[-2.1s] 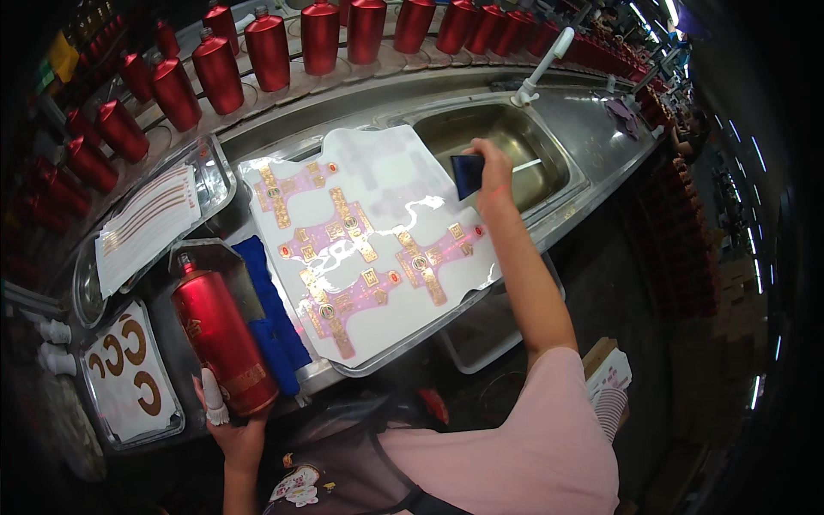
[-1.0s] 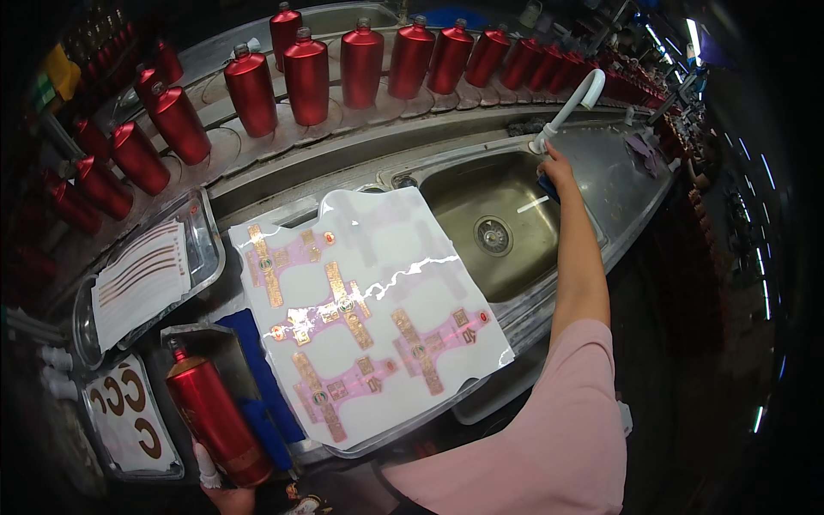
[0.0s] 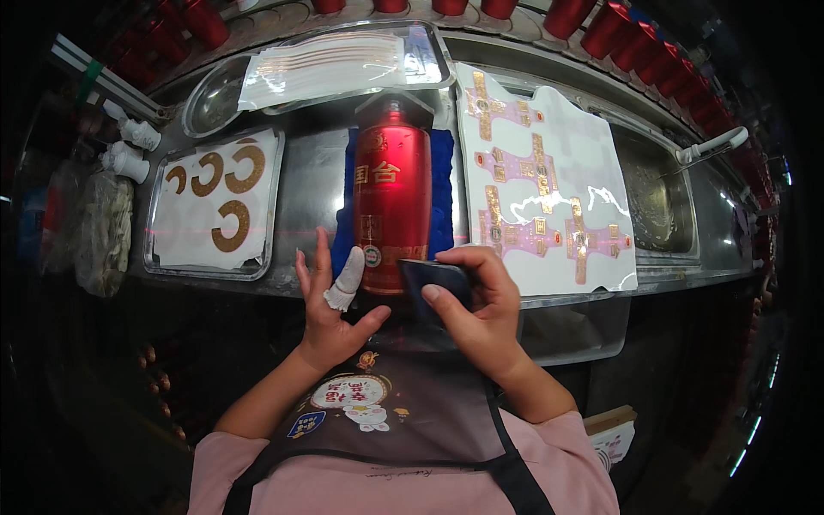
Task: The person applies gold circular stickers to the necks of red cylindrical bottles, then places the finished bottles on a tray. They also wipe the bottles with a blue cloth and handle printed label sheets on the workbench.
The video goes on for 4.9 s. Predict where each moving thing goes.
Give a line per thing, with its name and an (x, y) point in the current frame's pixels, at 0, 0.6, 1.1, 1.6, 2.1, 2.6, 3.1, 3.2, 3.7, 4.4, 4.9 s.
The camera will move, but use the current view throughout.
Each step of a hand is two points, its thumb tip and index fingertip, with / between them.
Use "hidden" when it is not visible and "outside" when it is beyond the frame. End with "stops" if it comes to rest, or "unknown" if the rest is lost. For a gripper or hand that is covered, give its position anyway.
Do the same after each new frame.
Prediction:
red bottle with gold lettering: (393, 200) (396, 204) (399, 205) (420, 214) (182, 374) (183, 392) (178, 395) (169, 390) hidden hidden hidden
dark blue squeegee card: (433, 283) (428, 175) (464, 142) hidden hidden hidden (541, 257) (523, 257) (500, 288) (486, 282) (499, 281)
left hand: (384, 310)/(361, 248) (370, 275)/(384, 217) (344, 154)/(357, 146) (425, 96)/(424, 113) (169, 356)/(166, 353) (176, 392)/(174, 397) (166, 383)/(167, 388) (150, 359)/(148, 360) outside outside outside
right hand: (437, 289)/(451, 255) (427, 174)/(423, 142) (471, 143)/(471, 116) (428, 279)/(462, 209) (332, 301)/(266, 261) (541, 140)/(538, 103) (511, 197)/(515, 137) (484, 192)/(491, 136) (482, 234)/(498, 190) (482, 229)/(497, 187) (489, 228)/(500, 196)

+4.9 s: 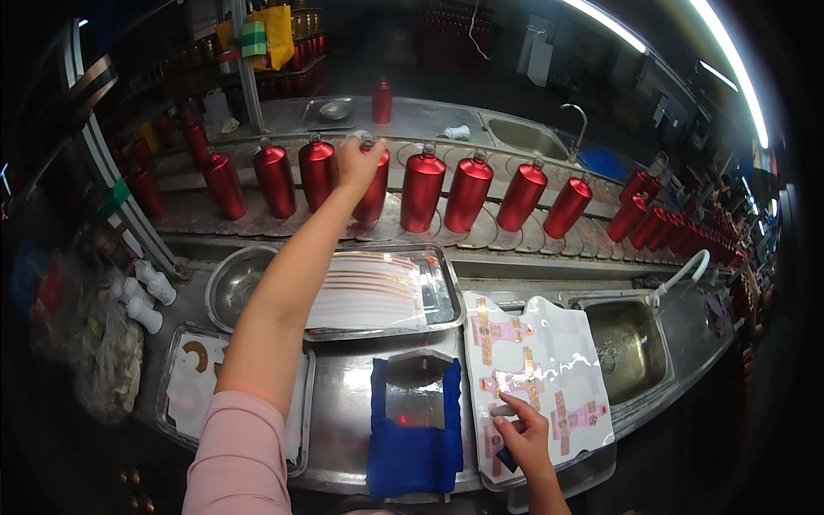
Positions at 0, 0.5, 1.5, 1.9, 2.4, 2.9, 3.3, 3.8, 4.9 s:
dark blue squeegee card: (509, 457) (514, 455) (494, 440) hidden hidden hidden hidden hidden hidden
plain red bottle: (274, 180) (274, 180) (334, 237) (309, 383) (368, 406) (382, 419) (363, 415) stops
gold C-shaped sticker: (238, 364) (238, 364) (238, 364) (238, 364) (238, 364) (238, 364) (229, 368) (214, 387) (165, 379)
left hand: (385, 142)/(368, 145) (333, 134)/(303, 131) (276, 203)/(299, 197) (230, 314)/(256, 317) (392, 424)/(335, 377) (218, 382)/(205, 381) (228, 387)/(204, 364) (201, 394)/(171, 373) (150, 367)/(140, 349)
right hand: (496, 421)/(501, 395) (503, 423)/(507, 397) (473, 412)/(475, 380) (384, 446)/(391, 370) (360, 438)/(370, 368) (414, 454)/(371, 381) (440, 449)/(422, 370) (436, 443)/(419, 378) (414, 455)/(403, 397)

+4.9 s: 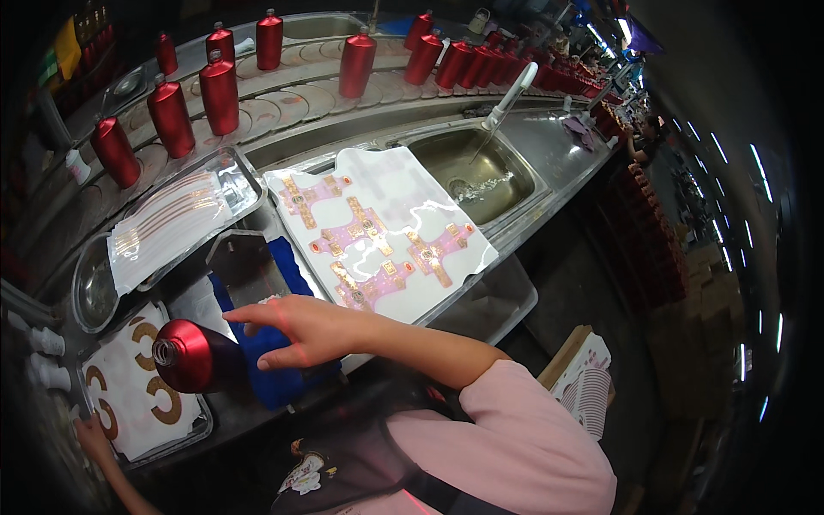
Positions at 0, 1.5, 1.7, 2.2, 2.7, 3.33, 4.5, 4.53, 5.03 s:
dark blue squeegee card: hidden (270, 381) (258, 338) hidden hidden (250, 371) hidden hidden hidden
plain red bottle: (196, 357) (196, 357) (196, 357) (185, 351) (183, 350) (183, 349) (175, 348) (174, 349) (167, 345)
gold C-shaped sticker: (107, 420) (181, 376) (184, 356) (181, 356) (177, 355) (177, 356) (179, 346) (178, 346) (165, 349)
left hand: (93, 419)/(79, 411) (185, 384)/(147, 359) (180, 368)/(149, 347) (182, 366)/(156, 332) (187, 369)/(154, 332) (167, 356)/(155, 327) (192, 392)/(161, 354) (191, 395)/(166, 358) (190, 385)/(166, 359)
right hand: (267, 367)/(227, 312) (221, 347)/(196, 299) (208, 314)/(184, 263) (208, 338)/(193, 266) (205, 355)/(188, 271) (196, 340)/(184, 273) (201, 343)/(187, 264) (199, 344)/(186, 265) (188, 335)/(176, 262)

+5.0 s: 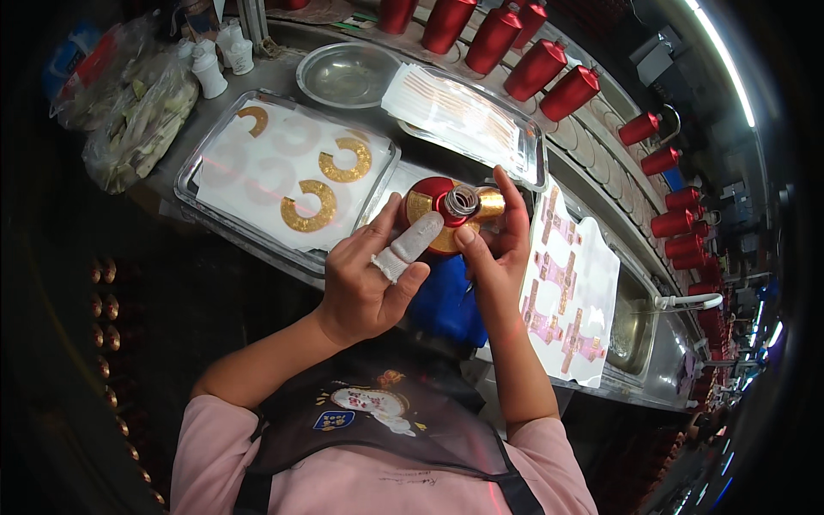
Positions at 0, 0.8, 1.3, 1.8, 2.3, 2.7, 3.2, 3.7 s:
dark blue squeegee card: hidden hidden hidden hidden hidden (477, 279) (480, 285) (478, 296)
plain red bottle: (438, 216) (431, 231) (420, 240) (426, 240) (426, 238) (444, 238) (437, 237) (438, 238)
gold C-shaped sticker: (451, 225) (436, 229) (422, 237) (426, 242) (428, 239) (445, 242) (435, 241) (435, 240)
left hand: (428, 266)/(418, 220) (444, 262)/(431, 181) (427, 287)/(429, 191) (430, 285)/(439, 196) (430, 242)/(435, 197) (443, 243)/(462, 196) (447, 248)/(455, 203) (442, 250)/(453, 204)
right hand: (460, 231)/(498, 173) (462, 221)/(482, 169) (442, 237)/(470, 177) (460, 238)/(491, 179) (448, 246)/(483, 179) (478, 224)/(481, 195) (467, 214)/(460, 204) (458, 231)/(458, 210)

